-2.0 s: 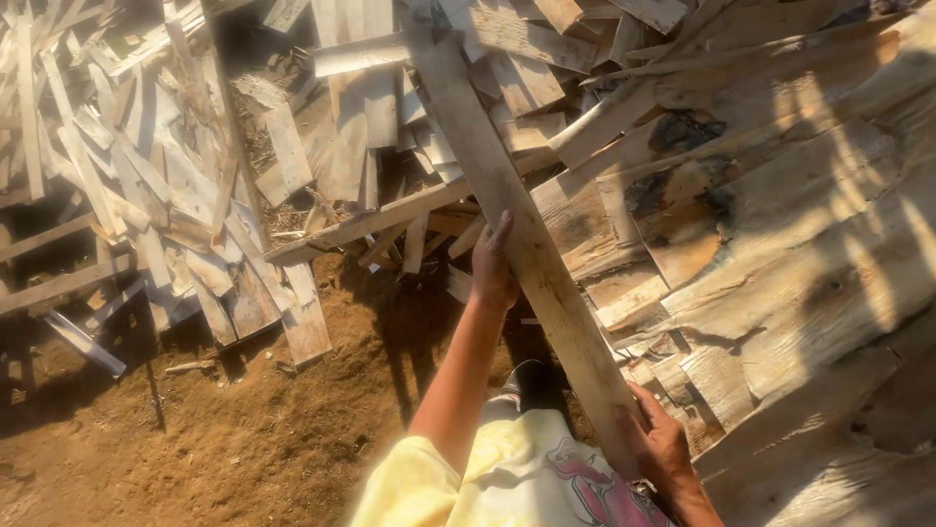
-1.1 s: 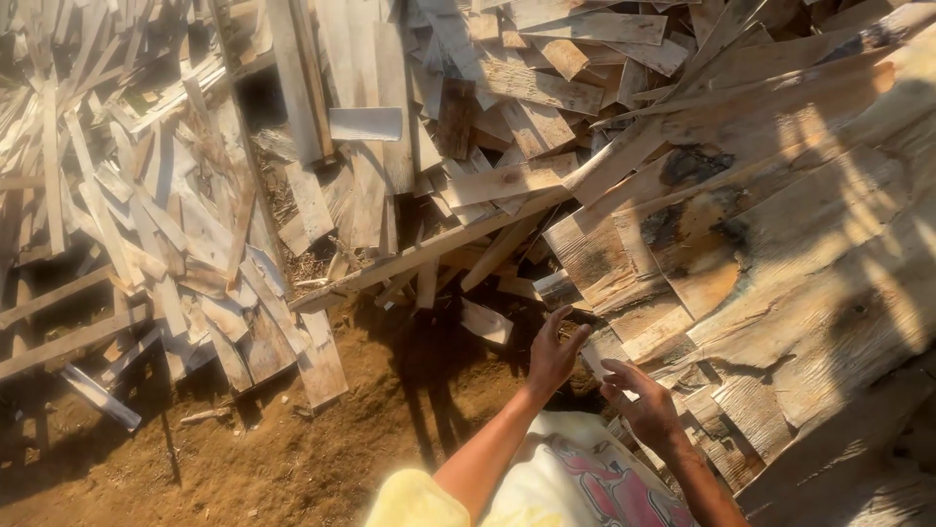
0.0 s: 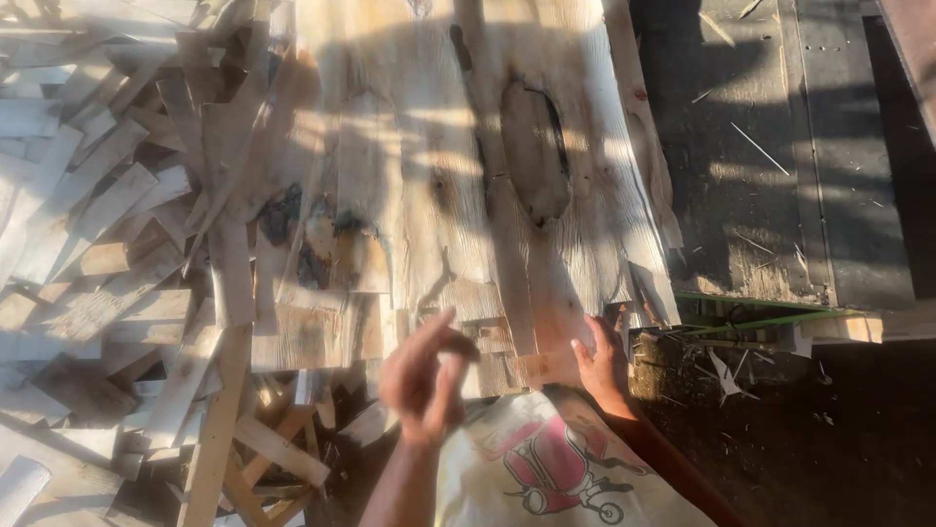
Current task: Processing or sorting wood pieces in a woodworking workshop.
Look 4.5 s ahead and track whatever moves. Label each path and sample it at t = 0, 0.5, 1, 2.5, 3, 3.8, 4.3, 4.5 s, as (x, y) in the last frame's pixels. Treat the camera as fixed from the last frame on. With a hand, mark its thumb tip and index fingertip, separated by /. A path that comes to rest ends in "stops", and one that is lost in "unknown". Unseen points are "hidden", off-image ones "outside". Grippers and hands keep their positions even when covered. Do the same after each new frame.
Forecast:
veneer strip with a dark knot and a red knot: (638, 102) (638, 102) (638, 102) (660, 62) (678, 55) (840, 164) (786, 79) (800, 155)
left hand: (449, 326)/(439, 287) (434, 321)/(431, 256) (427, 321)/(430, 271) (499, 301)/(449, 269) (496, 300)/(448, 269) (747, 250)/(752, 253) (761, 194)/(748, 197) (769, 193)/(753, 185)
right hand: (571, 346)/(582, 318) (595, 322)/(617, 299) (591, 303)/(612, 288) (656, 205)/(667, 194) (686, 214)/(694, 201) (842, 473)/(835, 456) (929, 386)/(921, 373) outside

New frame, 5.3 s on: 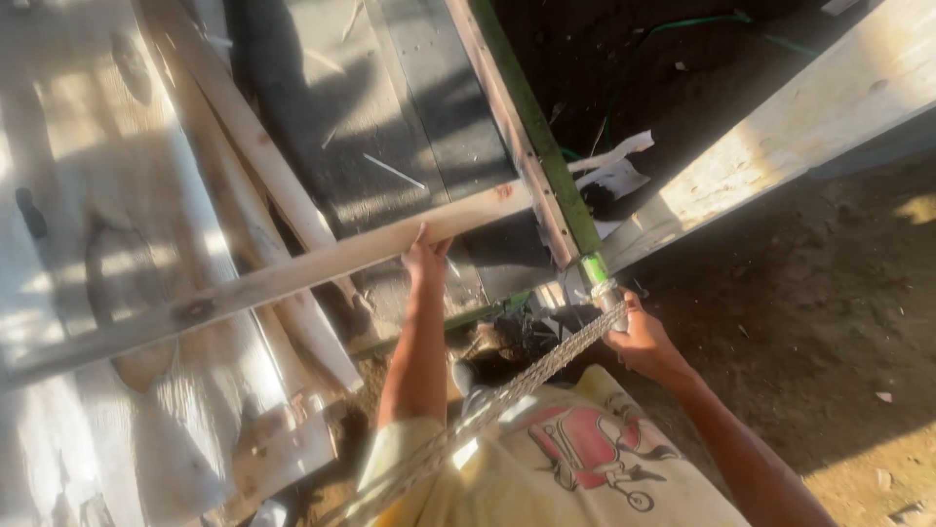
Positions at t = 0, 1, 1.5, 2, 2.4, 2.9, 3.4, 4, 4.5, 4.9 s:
veneer strip with a dark knot and a red knot: (278, 281) (297, 255) (310, 267) outside (90, 450) stops
long veneer strip with a reddish knot: (260, 149) (260, 149) (260, 149) (260, 149) (252, 162) (289, 160) (338, 183) (252, 287) (295, 275) (299, 273)
green cutter blade arm with pipe handle: (524, 132) (511, 123) (494, 103) (498, 125) (491, 120) (506, 118) (506, 118) (506, 118) (515, 139) (521, 132)
left hand: (421, 226)/(418, 222) (409, 247)/(412, 245) (405, 295)/(401, 292) (212, 350)/(149, 391) (349, 267)/(309, 267) (401, 287)/(402, 282) (395, 244)/(409, 242) (341, 260)/(335, 257) (400, 240)/(397, 236) (399, 240)/(395, 239)
right hand: (607, 332)/(612, 287) (607, 337)/(610, 305) (601, 334)/(608, 305) (595, 332)/(606, 306) (611, 327)/(634, 295) (544, 364)/(535, 333) (534, 343)/(525, 329) (625, 277)/(614, 267) (603, 333)/(606, 292) (628, 333)/(623, 282)

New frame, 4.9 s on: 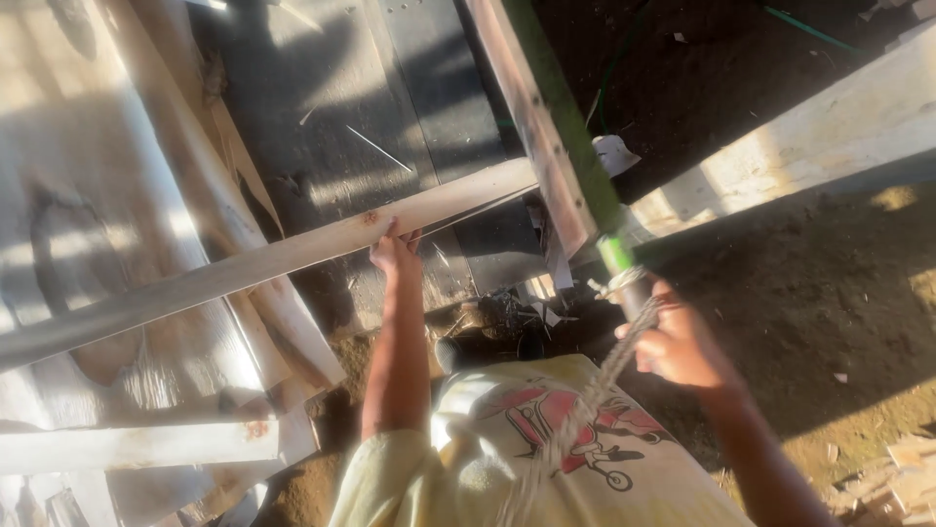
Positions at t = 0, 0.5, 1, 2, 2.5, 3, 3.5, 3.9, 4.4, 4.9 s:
veneer strip with a dark knot and a red knot: (132, 446) (132, 446) (132, 446) outside outside outside outside hidden hidden hidden
long veneer strip with a reddish knot: (285, 256) (245, 278) (309, 235) (133, 417) (42, 476) outside outside hidden hidden hidden
green cutter blade arm with pipe handle: (544, 124) (546, 140) (544, 175) outside stops
large veneer sheet with oval holes: (66, 234) (66, 234) (66, 234) (66, 234) (66, 234) (66, 234) (66, 234) (66, 234) (3, 308) (3, 277)
left hand: (394, 223)/(388, 221) (373, 240)/(366, 233) (414, 297)/(422, 295) (240, 435)/(215, 423) (175, 466)/(168, 468) outside outside (136, 513)/(86, 521) (117, 497)/(121, 499) outside
right hand: (633, 339)/(631, 285) (600, 332)/(606, 310) (615, 322)/(612, 306) (367, 389)/(359, 385) (301, 420)/(289, 407) outside outside (198, 505)/(184, 486) (295, 399)/(294, 368) (273, 362)/(285, 323)

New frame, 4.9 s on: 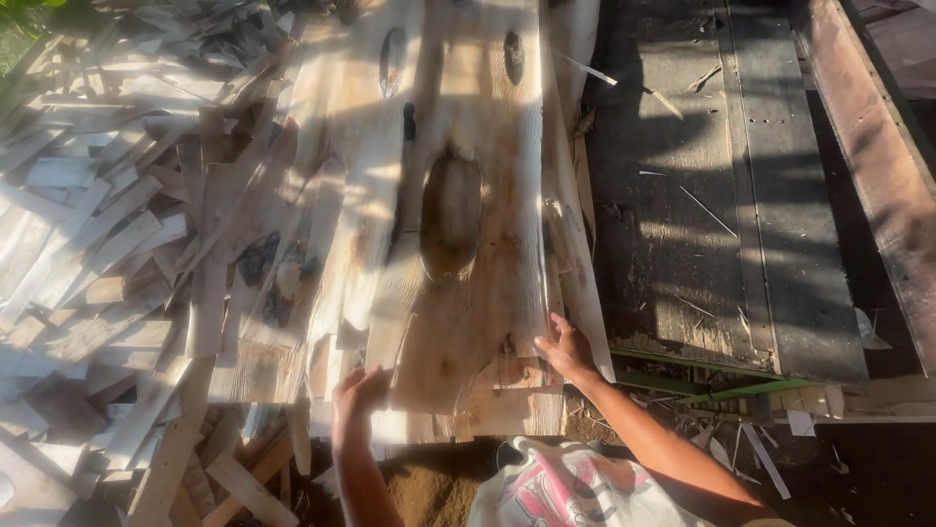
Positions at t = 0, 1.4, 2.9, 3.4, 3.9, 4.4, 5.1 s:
large veneer sheet with oval holes: (442, 183) (462, 197) (581, 183) (585, 218) (589, 211) (590, 228) (612, 242)
left hand: (380, 373)/(380, 385) (372, 334)/(364, 344) (493, 326)/(487, 307) (514, 318)/(506, 307) (539, 316)/(538, 316) (548, 313)/(545, 309) (545, 343)/(543, 335)
right hand: (537, 339)/(556, 313) (589, 319)/(593, 316) (747, 306)/(753, 304) (737, 316)/(740, 310) (758, 323)/(767, 316) (754, 332)/(783, 325) (793, 397)/(769, 388)

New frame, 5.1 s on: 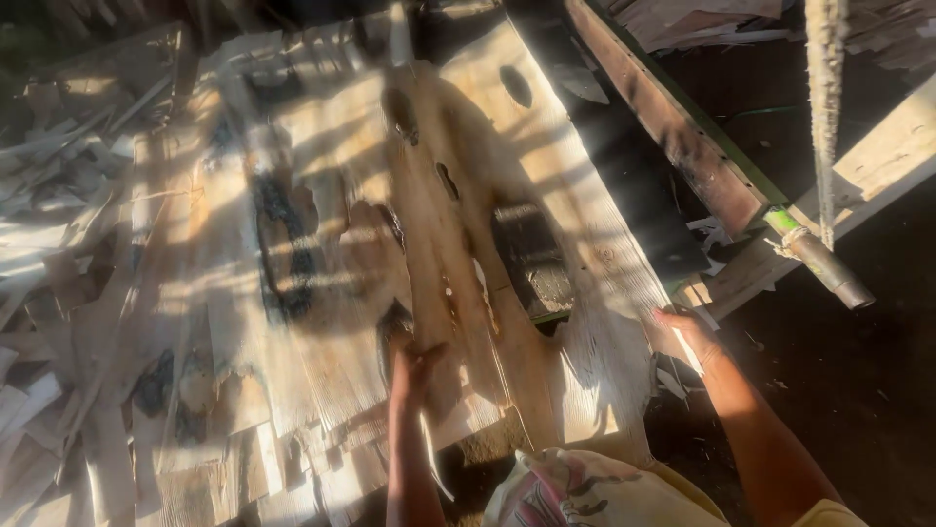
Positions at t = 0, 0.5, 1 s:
large veneer sheet with oval holes: (483, 242) (541, 237) (556, 237)
left hand: (445, 348)/(443, 342) (476, 329)/(455, 326) (594, 425)/(593, 436)
right hand: (657, 308)/(643, 310) (688, 309)/(675, 307) (708, 330)/(696, 330)

